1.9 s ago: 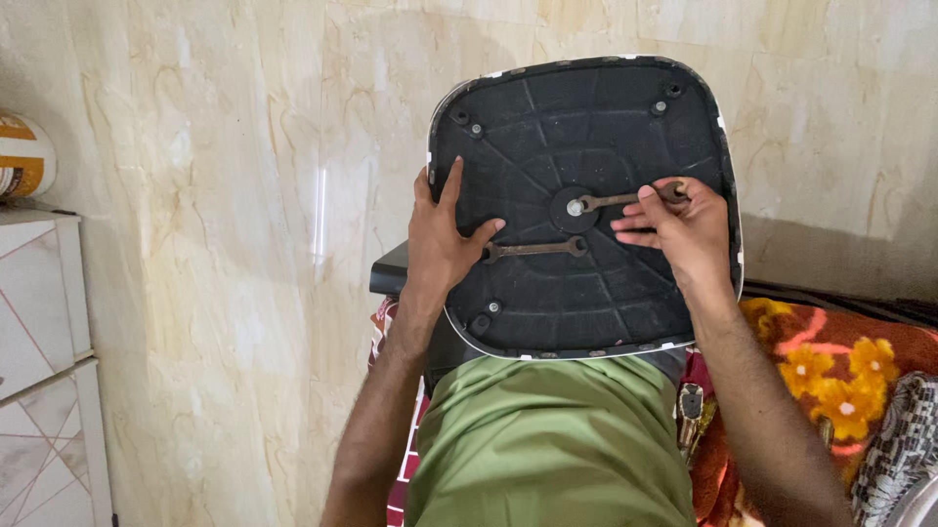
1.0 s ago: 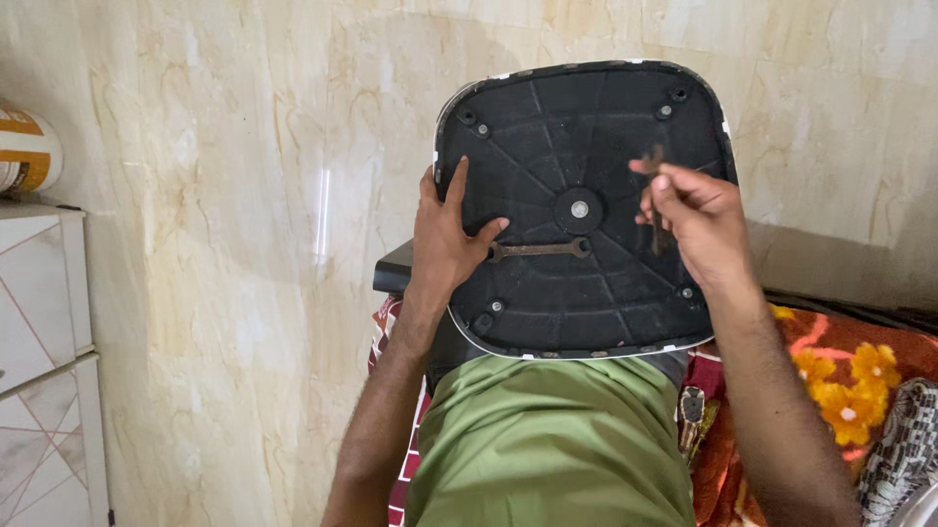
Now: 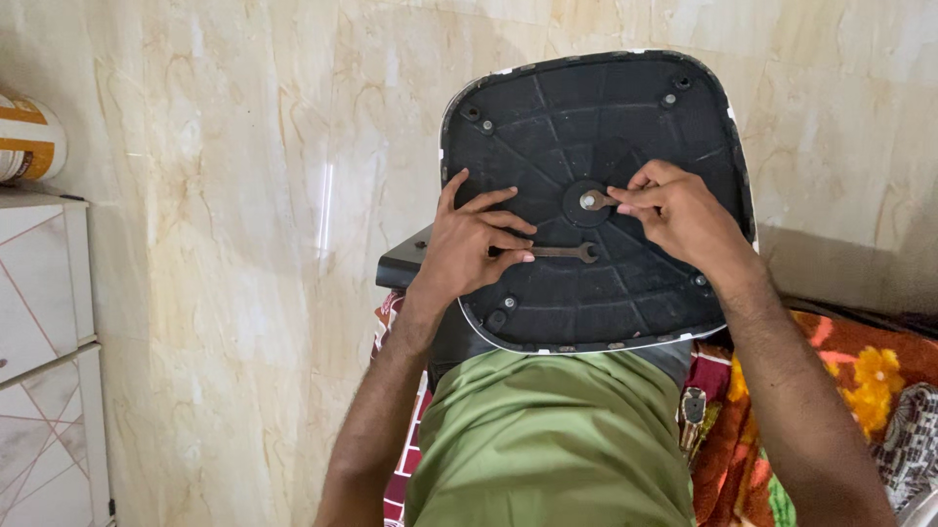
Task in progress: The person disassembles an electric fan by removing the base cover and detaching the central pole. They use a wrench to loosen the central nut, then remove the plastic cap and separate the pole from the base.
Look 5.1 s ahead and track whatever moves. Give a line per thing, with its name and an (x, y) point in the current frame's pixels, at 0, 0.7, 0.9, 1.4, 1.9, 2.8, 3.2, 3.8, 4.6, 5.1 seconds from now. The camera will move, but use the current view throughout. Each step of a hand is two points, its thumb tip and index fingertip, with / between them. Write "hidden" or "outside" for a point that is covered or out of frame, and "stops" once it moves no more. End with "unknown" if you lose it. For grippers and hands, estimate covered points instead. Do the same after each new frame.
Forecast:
rusty open-ended wrench: (633, 202) (631, 221) (630, 221) (628, 224) (630, 226) (641, 221) (637, 217) (631, 206) (616, 178) (618, 172)
rusty open-ended wrench: (548, 252) (543, 249) (543, 248) (539, 249) (523, 248) stops
left hand: (531, 262)/(529, 254) (526, 258)/(521, 252) (526, 257)/(519, 254) (523, 253)/(518, 249) (613, 302)/(583, 236) (616, 278)/(594, 216) (615, 280)/(599, 222) (615, 279)/(596, 222) (619, 283)/(599, 225) (529, 272)/(543, 244)
right hand: (632, 212)/(612, 196) (592, 243)/(620, 211) (592, 237)/(624, 219) (591, 237)/(622, 220) (611, 239)/(617, 218) (661, 235)/(676, 186) (667, 226)/(676, 183) (679, 200)/(668, 183) (640, 163)/(657, 133) (650, 154)/(649, 136)

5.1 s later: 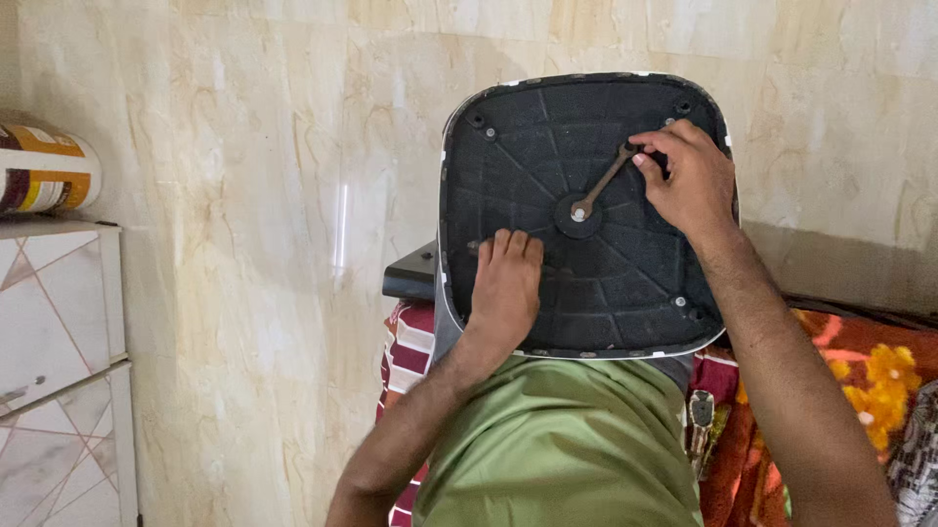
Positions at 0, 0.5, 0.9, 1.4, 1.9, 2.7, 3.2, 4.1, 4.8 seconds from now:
black square fan base: (586, 214) (586, 214) (586, 214) (519, 207) (525, 209) (574, 209) (562, 218) (566, 204) (571, 212)
rusty open-ended wrench: (605, 179) (610, 176) (610, 176) (610, 176) (610, 176) (582, 173) (577, 182) (567, 164) (540, 230)
rusty open-ended wrench: (510, 253) (567, 232) (638, 268) (853, 375) (804, 391) stops
silver hex bolt: (577, 214) (577, 212) (576, 210) (576, 210) (576, 210) (559, 206) (552, 211) (553, 197) (555, 205)
left hand: (521, 276)/(534, 249) (572, 246)/(557, 221) (616, 287)/(604, 240) (450, 154)/(399, 115) (435, 146)/(419, 146) (440, 139)/(433, 139) (435, 131)/(427, 118) (447, 128)/(440, 124) (444, 131)/(436, 117)
right hand: (635, 160)/(634, 143) (589, 238)/(583, 213) (636, 246)/(637, 235) (844, 313)/(836, 312) (850, 316)/(857, 304) (580, 146)/(606, 135) (591, 144)/(610, 134) (572, 132)/(582, 123) (488, 254)/(487, 241)

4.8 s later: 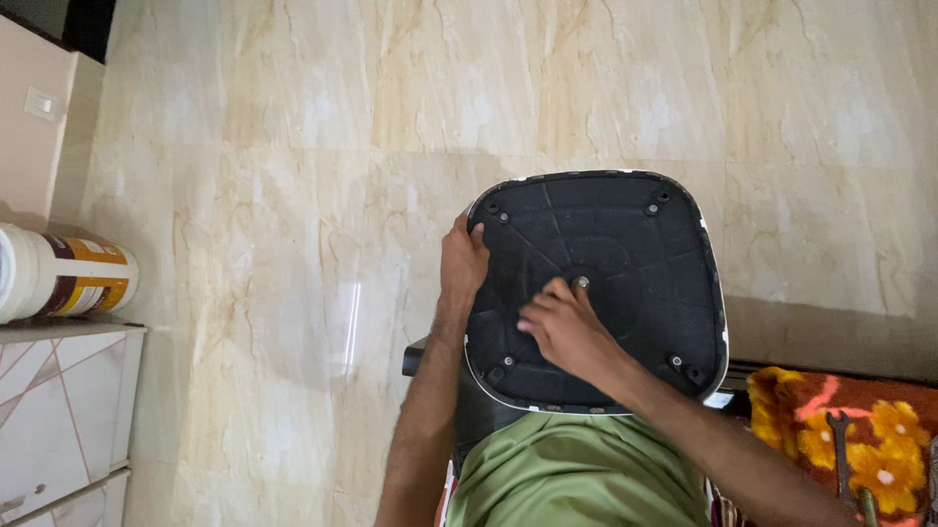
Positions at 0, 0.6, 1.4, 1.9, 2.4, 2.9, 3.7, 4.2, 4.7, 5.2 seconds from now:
rusty open-ended wrench: (570, 305) (618, 289) (597, 255) (552, 283) (605, 322) (620, 316) (536, 344) stops
right hand: (525, 328)/(523, 316) (646, 313)/(631, 293) (607, 240)/(609, 216) (501, 302)/(505, 271) (599, 367)/(603, 343) (623, 332)/(623, 316) (578, 287)/(581, 270) (585, 293)/(578, 281) (578, 295)/(567, 279) (581, 298)/(569, 274)

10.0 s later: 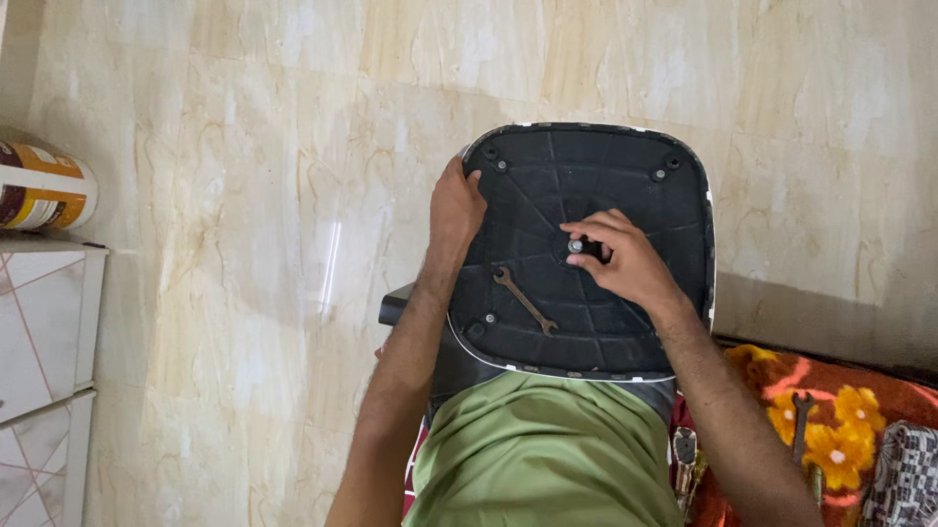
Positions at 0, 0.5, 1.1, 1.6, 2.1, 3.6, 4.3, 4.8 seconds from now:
black square fan base: (582, 250) (581, 249) (579, 250) (579, 251) (579, 250) (453, 264) (463, 239) (485, 223)
silver hex bolt: (575, 246) (576, 244) (581, 246) (594, 236) (636, 215) stops
left hand: (475, 173)/(464, 163) (475, 172)/(464, 162) (475, 170)/(467, 158) (475, 170)/(467, 163) (473, 172)/(466, 165) (324, 225)/(318, 226) (475, 243)/(458, 199) (494, 225)/(484, 192)
right hand: (572, 261)/(563, 231) (574, 254)/(564, 239) (574, 254)/(567, 237) (575, 252)/(568, 235) (694, 230)/(714, 206) (562, 272)/(574, 233) (552, 249)/(559, 218) (570, 185)/(571, 187)

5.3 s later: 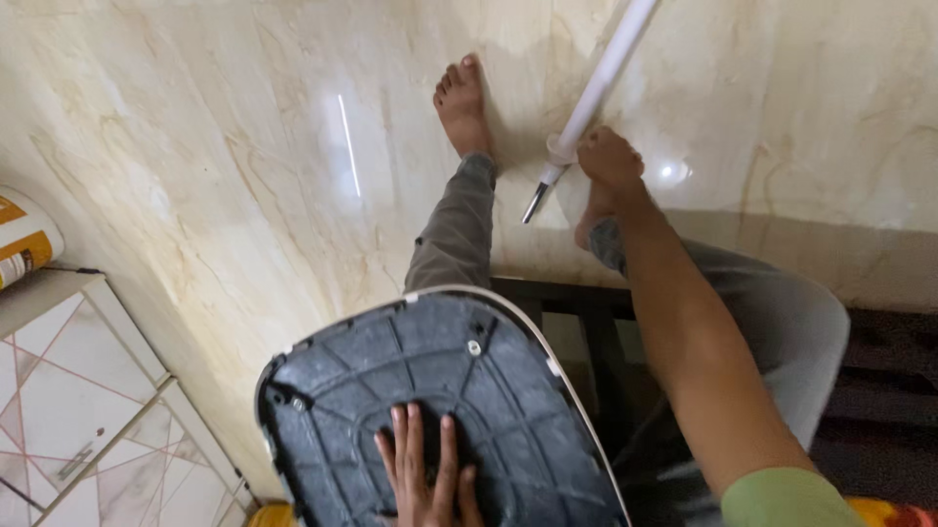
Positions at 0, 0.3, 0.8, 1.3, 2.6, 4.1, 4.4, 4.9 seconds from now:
black square fan base: (435, 439) (428, 452) (448, 442) (466, 483) (475, 449) outside outside outside
white fan pole with metal tip: (589, 102) (617, 112) (623, 86) (825, 34) (563, 485) outside outside outside
left hand: (466, 464)/(446, 423) (462, 480)/(452, 461) (490, 480)/(468, 441) (485, 468)/(464, 430) (328, 429)/(323, 416) (395, 456)/(320, 446) outside outside
right hand: (579, 144)/(594, 134) (582, 129)/(626, 122) (604, 98)/(607, 98) (852, 1)/(798, 2) (565, 524)/(546, 469) outside outside outside

